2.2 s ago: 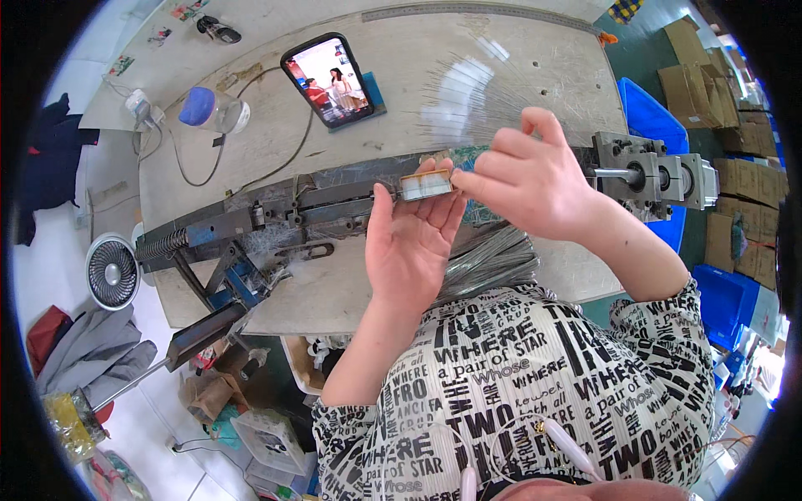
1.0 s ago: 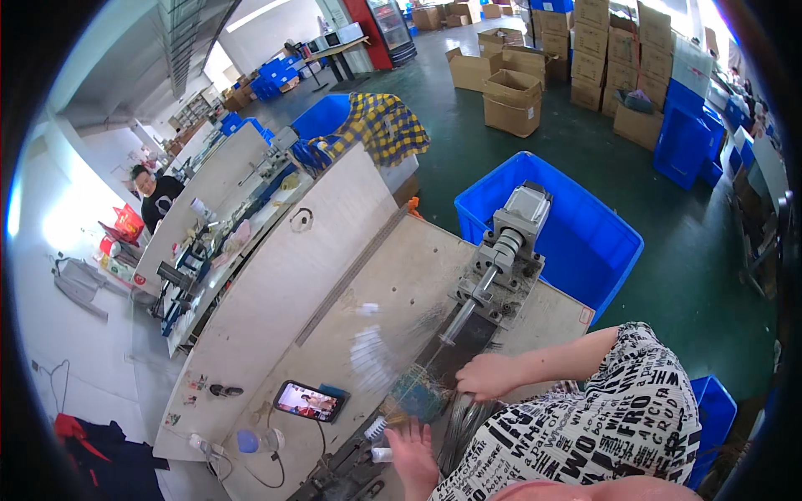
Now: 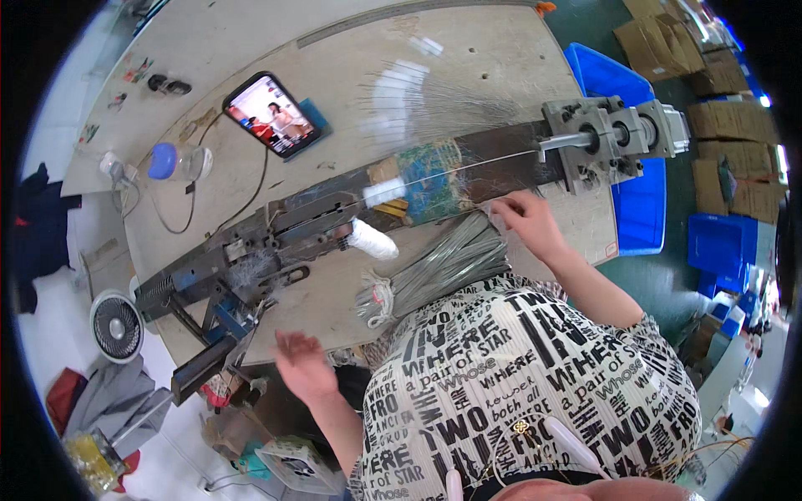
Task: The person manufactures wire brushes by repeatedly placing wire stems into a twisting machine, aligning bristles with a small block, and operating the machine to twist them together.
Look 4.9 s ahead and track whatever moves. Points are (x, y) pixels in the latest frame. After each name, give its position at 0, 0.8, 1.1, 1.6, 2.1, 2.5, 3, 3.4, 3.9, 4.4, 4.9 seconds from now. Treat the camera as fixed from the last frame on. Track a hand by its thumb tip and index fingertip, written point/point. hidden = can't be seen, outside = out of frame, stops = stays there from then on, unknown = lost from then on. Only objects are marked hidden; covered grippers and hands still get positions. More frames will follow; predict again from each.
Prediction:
brass slotted block: (392, 208) (392, 208) (392, 208) hidden hidden hidden (391, 200) (417, 201) (403, 172) (383, 196) (376, 196)
flat metal plate: (499, 220) (506, 213) (510, 210) (533, 63) (373, 225) (376, 214) (435, 234) (415, 213) (435, 144) (397, 170) hidden
white wrapped lever handle: (372, 239) (375, 247) (376, 246) (376, 246) (376, 246) (355, 241) stops
wire stem brush with white bristles: (445, 173) (445, 173) (455, 187) hidden hidden hidden hidden hidden hidden hidden hidden
wire stem brush with white bristles: hidden hidden (422, 216) (486, 169) (486, 163) (482, 163) (428, 176) stops
left hand: (271, 348)/(281, 335) (323, 286)/(350, 253) (381, 263)/(392, 251) (449, 196)/(437, 194) (312, 265)/(300, 250) (387, 244)/(376, 229) (260, 324)/(271, 315) (258, 321)/(267, 315) (455, 176)/(465, 187) (360, 203)/(392, 195) (325, 208)/(380, 175)
right hand: (495, 205)/(498, 208) (401, 240)/(403, 233) (527, 190)/(524, 188) (485, 61)/(465, 42) (383, 209)/(369, 205) (384, 207)/(367, 202) (429, 225)/(399, 212) (429, 208)/(416, 198) (428, 167)/(404, 150) (397, 182)/(384, 172) (428, 208)/(405, 203)

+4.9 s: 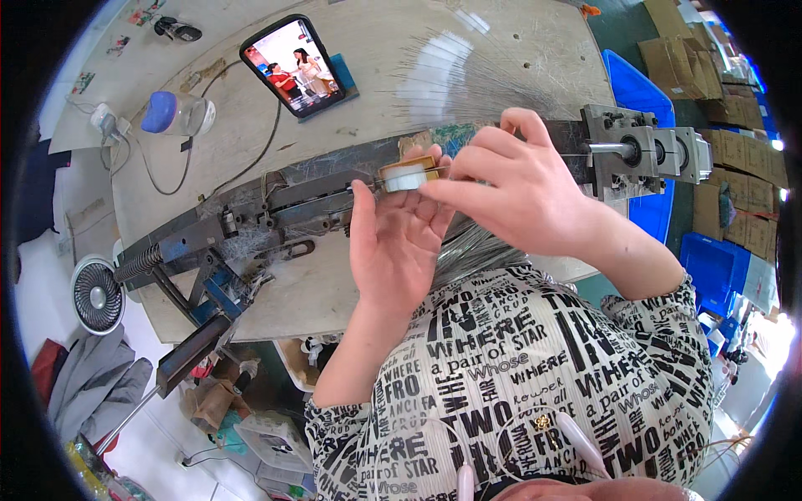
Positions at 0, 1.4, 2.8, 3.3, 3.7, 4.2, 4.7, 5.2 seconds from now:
flat metal plate: hidden (478, 206) (599, 216) (429, 207) (538, 204) (522, 100) (439, 229) (404, 195)
white wrapped lever handle: (384, 226) (384, 226) (384, 226) (401, 209) (409, 231) stops
wire stem brush with white bristles: (476, 165) (476, 165) (476, 165) (476, 165) (509, 195) (495, 70) hidden hidden
wire stem brush with white bristles: hidden hidden hidden hidden (408, 196) (517, 188) (572, 160) (559, 160)
left hand: (350, 180)/(417, 150) (348, 169)/(414, 151) (382, 281)/(357, 251) (348, 273)/(375, 248) (376, 248)/(388, 238) (413, 236)/(414, 226) (386, 212)/(381, 205) (408, 218)/(408, 192)
right hand: (471, 197)/(450, 188) (498, 182)/(486, 163) (597, 183)/(588, 188) (413, 217)/(414, 218) (564, 185)/(556, 174) (530, 91)/(519, 79) (448, 203)/(439, 192) (410, 190)/(399, 177)

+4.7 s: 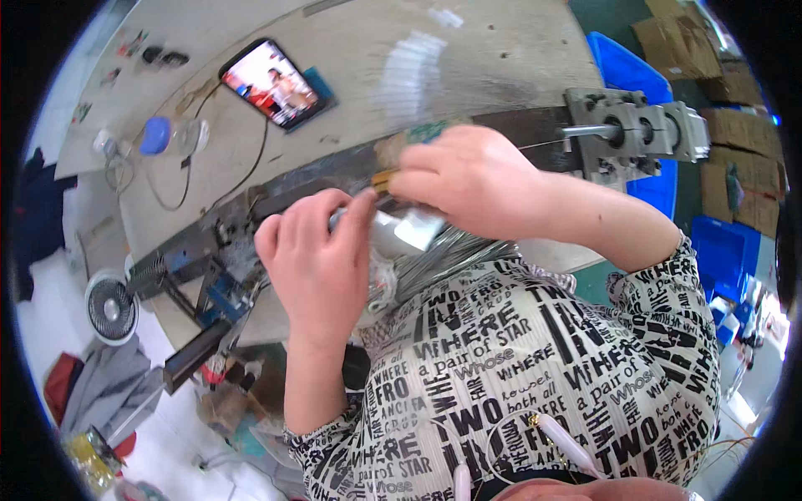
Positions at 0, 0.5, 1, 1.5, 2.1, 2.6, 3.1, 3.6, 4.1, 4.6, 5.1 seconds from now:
brass slotted block: (385, 180) (385, 180) (385, 180) (443, 189) (391, 174) (387, 174) (384, 176) (381, 176) (375, 175) (393, 176) (393, 176)
flat metal plate: (417, 228) (382, 198) (458, 226) (482, 157) (405, 158) hidden hidden hidden (429, 189) (523, 209) hidden
white wrapped lever handle: (382, 233) (381, 232) (363, 229) stops
wire stem brush with white bristles: (539, 145) (524, 147) (419, 169) (419, 169) (419, 169) (419, 169) (434, 159) (438, 161) (424, 160) (461, 153) (461, 153)
left hand: (363, 215)/(357, 209) (388, 220)/(392, 194) (257, 302)/(271, 294) (335, 264)/(351, 254) (377, 195)/(403, 191) (328, 187)/(392, 156) (330, 187)/(389, 153) (318, 191)/(380, 155) (322, 180)/(385, 153) (320, 269)/(338, 238) (235, 376)/(245, 368)
right hand: (425, 202)/(414, 191) (388, 191)/(377, 180) (446, 217)/(417, 198) (465, 173)/(446, 157) (413, 165)/(395, 153) (445, 175)/(418, 164) (439, 164)/(427, 159) (435, 169)/(427, 163) (449, 167)/(436, 158) (514, 218)/(514, 205) (518, 225)/(525, 220)

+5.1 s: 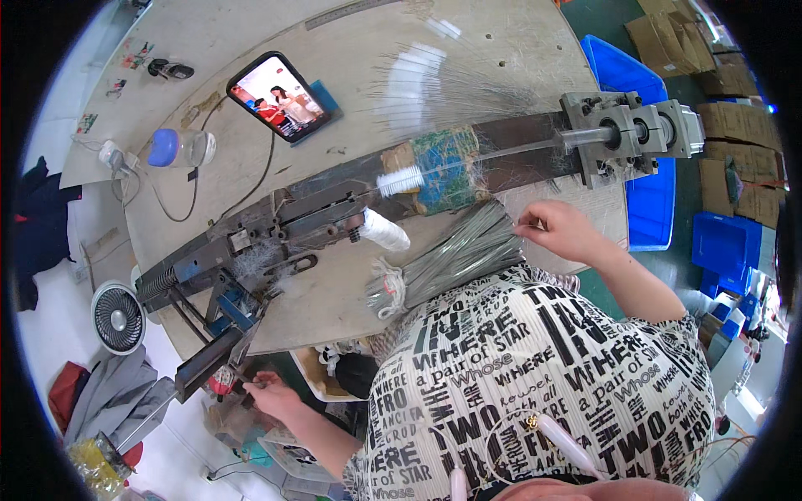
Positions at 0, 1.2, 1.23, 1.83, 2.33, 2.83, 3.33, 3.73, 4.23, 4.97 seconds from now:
brass slotted block: (398, 185) (398, 185) (398, 185) hidden hidden hidden (417, 174) (462, 233) (397, 165) (393, 183)
flat metal plate: hidden (517, 180) (523, 191) (568, 54) (388, 218) (392, 205) (438, 185) (475, 199) (422, 146) (391, 213)
white wrapped lever handle: (385, 230) (385, 230) (385, 230) (385, 230) (385, 230) (363, 236) (374, 233) stops
wire stem brush with white bristles: hidden (437, 206) (440, 204) (511, 160) (528, 154) (524, 150) (449, 168) stops
left hand: (242, 384)/(253, 376) (366, 268)/(380, 286) (370, 268)/(381, 286) (455, 198)/(455, 196) (330, 261)/(310, 243) (393, 240)/(372, 222) (266, 311)/(279, 303) (298, 295)/(308, 288) (411, 187)/(431, 188) (335, 197)/(397, 160)
right hand: (522, 231)/(529, 227) (528, 158)/(525, 154) (535, 166)/(531, 162) (516, 59)/(490, 40) (398, 201)/(387, 194) (392, 198)/(377, 194) (438, 190)/(407, 160) (457, 213)/(448, 204) (427, 166)/(406, 152) (443, 192)/(422, 187)

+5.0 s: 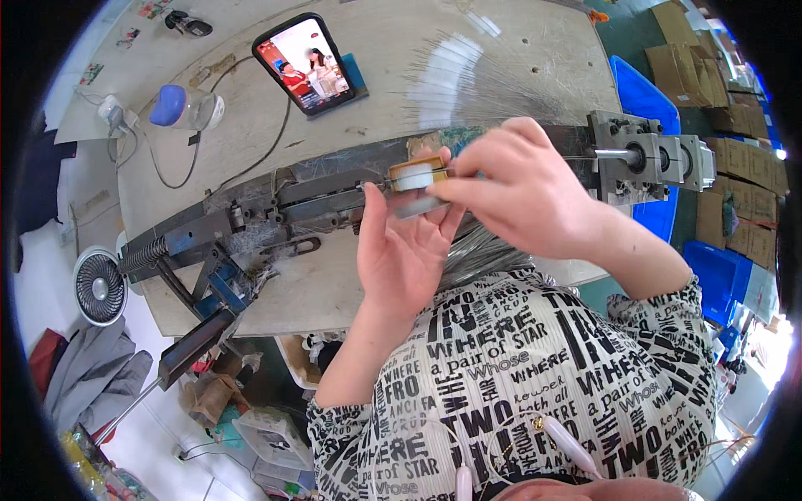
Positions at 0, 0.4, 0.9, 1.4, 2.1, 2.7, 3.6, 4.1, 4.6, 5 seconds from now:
flat metal plate: (420, 204) (435, 201) (454, 197) (470, 194) (532, 229) (617, 200) (540, 190) (475, 158) (455, 110) (720, 110)
wire stem brush with white bristles: (482, 167) (477, 163) (477, 163) (472, 160) (498, 161) (498, 161) (493, 169) (487, 131) hidden hidden
wire stem brush with white bristles: hidden hidden hidden hidden hidden hidden (393, 189) (396, 175) (421, 186) (548, 164)
left hand: (359, 180)/(427, 150) (360, 177)/(429, 149) (355, 178)/(425, 151) (359, 170)/(426, 149) (316, 281)/(334, 256) (242, 345)/(256, 332) (354, 246)/(388, 240) (366, 266)/(374, 252) (376, 264)/(385, 252) (475, 185)/(467, 179)
right hand: (475, 190)/(457, 182) (490, 166)/(477, 153) (476, 169)/(465, 163) (489, 170)/(481, 159) (529, 235)/(527, 226) (584, 192)/(580, 198) (541, 180)/(535, 168) (490, 160)/(486, 144) (474, 116)/(461, 100) (666, 74)/(652, 44)

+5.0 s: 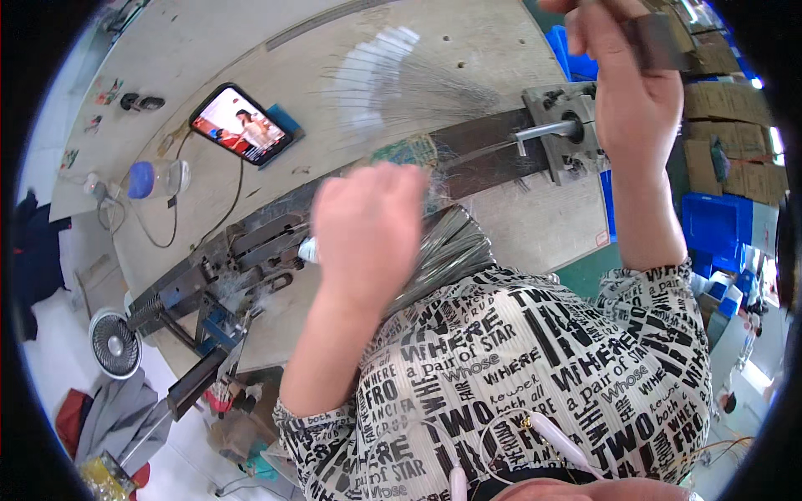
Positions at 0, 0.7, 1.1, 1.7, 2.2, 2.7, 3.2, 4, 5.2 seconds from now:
brass slotted block: (359, 191) (360, 194) (360, 196) (385, 183) (403, 127) (370, 186) (370, 192) (361, 194) (378, 198)
flat metal plate: (654, 43) (363, 214) (380, 223) (401, 198) (456, 113) (384, 173) hidden hidden (491, 226)
white wrapped lever handle: (309, 250) (358, 248) (340, 248) (334, 245) stops
wire stem brush with white bristles: (470, 158) (488, 150) (404, 175) (404, 175) (404, 175) (404, 175) (404, 175) (413, 175) (443, 158)
left hand: (416, 193)/(407, 189) (371, 241)/(368, 217) (348, 254)/(343, 241) (254, 317)/(263, 311) (432, 216)/(437, 208) (357, 204)/(382, 200) (307, 207)/(371, 169) (299, 208)/(366, 169) (321, 287)/(337, 261)
right hand: (580, 24)/outside (379, 203)/(351, 197) (379, 204)/(354, 194) (417, 190)/(395, 166) (434, 150)/(407, 127) (394, 174)/(372, 166) (418, 170)/(400, 158) (422, 191)/(407, 186) (504, 228)/(493, 216)

